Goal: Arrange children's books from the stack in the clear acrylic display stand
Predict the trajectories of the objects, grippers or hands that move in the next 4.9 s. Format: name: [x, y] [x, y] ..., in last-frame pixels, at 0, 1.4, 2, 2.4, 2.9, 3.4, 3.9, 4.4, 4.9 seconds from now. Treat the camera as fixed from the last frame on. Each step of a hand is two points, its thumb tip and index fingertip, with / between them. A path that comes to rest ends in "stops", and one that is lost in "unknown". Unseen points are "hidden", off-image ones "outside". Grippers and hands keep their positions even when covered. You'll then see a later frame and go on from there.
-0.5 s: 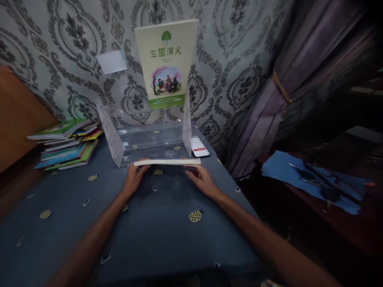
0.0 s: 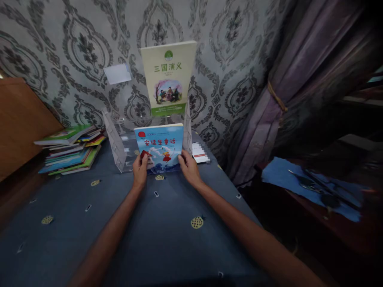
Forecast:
blue fairy-tale book: [161, 148] [161, 152] [158, 153] [159, 152] [158, 165] [158, 164] [157, 169] [156, 171] [158, 166]
right hand: [178, 156]/[175, 152] [177, 162]/[174, 162] [181, 159]/[175, 162] [180, 147]/[176, 154] [172, 142]/[167, 151] [164, 133]/[152, 136] [168, 130]/[153, 127] [164, 132]/[155, 126] [159, 141]/[156, 128]

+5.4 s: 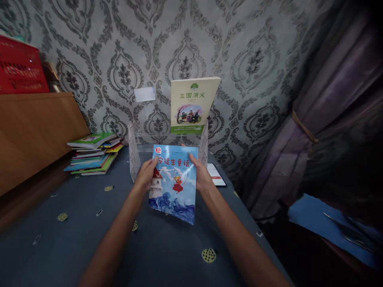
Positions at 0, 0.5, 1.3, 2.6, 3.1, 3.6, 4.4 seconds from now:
blue fairy-tale book: [174, 181] [173, 177] [171, 170] [173, 171] stops
left hand: [160, 155]/[162, 159] [158, 154]/[160, 158] [152, 154]/[158, 156] [158, 158]/[159, 159] [160, 160]/[161, 160] [165, 165]/[166, 165] [169, 171]/[168, 168]
right hand: [186, 154]/[179, 147] [187, 152]/[179, 155] [186, 152]/[178, 154] [187, 153]/[181, 157] stops

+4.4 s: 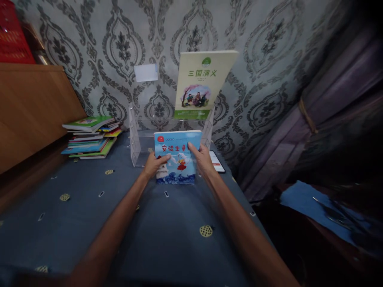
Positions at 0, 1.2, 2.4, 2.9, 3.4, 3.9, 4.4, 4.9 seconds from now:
blue fairy-tale book: [177, 158] [180, 151] [206, 54] [205, 57] [205, 60] [200, 73] [199, 75] [197, 85]
left hand: [173, 155]/[171, 152] [172, 162]/[167, 158] [183, 76]/[180, 64] unknown
right hand: [188, 143]/[186, 143] [193, 161]/[190, 155] [219, 75]/[219, 63] [218, 77]/[218, 67] [218, 79]/[217, 71] [216, 84]/[214, 78] [214, 86]/[214, 83] [214, 93]/[215, 84]

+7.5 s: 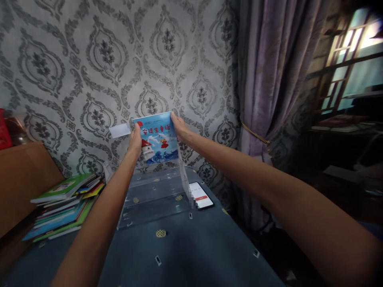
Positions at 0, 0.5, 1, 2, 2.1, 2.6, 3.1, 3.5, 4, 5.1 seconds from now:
bright green picture book: [63, 188] [63, 188] [63, 188] [63, 188] [63, 188] [65, 186] [65, 187] [61, 192] [61, 193] [64, 213]

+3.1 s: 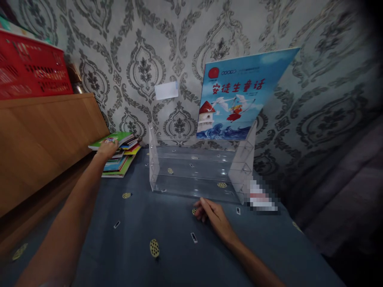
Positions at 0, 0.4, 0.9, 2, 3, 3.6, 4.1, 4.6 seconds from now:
bright green picture book: [112, 141] [109, 144] [109, 145] [111, 162] [117, 193] [123, 202] [128, 213] [148, 232]
left hand: [112, 148]/[116, 142] [112, 148]/[115, 146] [111, 158]/[112, 147] [128, 171]/[128, 161] [138, 199]/[138, 200] [118, 179]/[111, 177] [118, 194]/[111, 197] [133, 208]/[126, 206]
right hand: [200, 198]/[194, 208] [200, 198]/[194, 208] [200, 199]/[193, 209] [200, 200]/[193, 209] [199, 202]/[192, 210] [199, 203]/[192, 210] [199, 202]/[192, 211] [197, 205]/[191, 214]

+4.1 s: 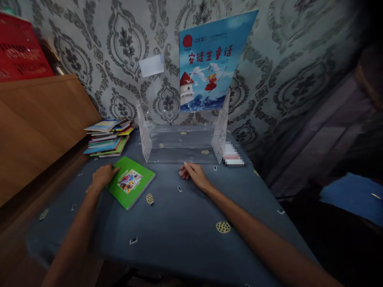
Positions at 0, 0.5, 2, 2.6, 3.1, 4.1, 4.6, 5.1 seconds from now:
bright green picture book: [129, 181] [147, 191] [185, 199] [186, 195] [185, 195] [185, 195] [184, 191] [179, 195]
left hand: [119, 167]/[113, 171] [133, 175]/[127, 175] [173, 173]/[174, 170] [171, 167]/[173, 168] [170, 167]/[170, 167] [171, 167]/[173, 166] [201, 198]/[206, 191] [206, 224]/[205, 219]
right hand: [184, 162]/[180, 171] [182, 164]/[179, 173] [195, 167]/[192, 168] [197, 165]/[194, 167] [196, 169]/[192, 167] [201, 169]/[195, 166] stops

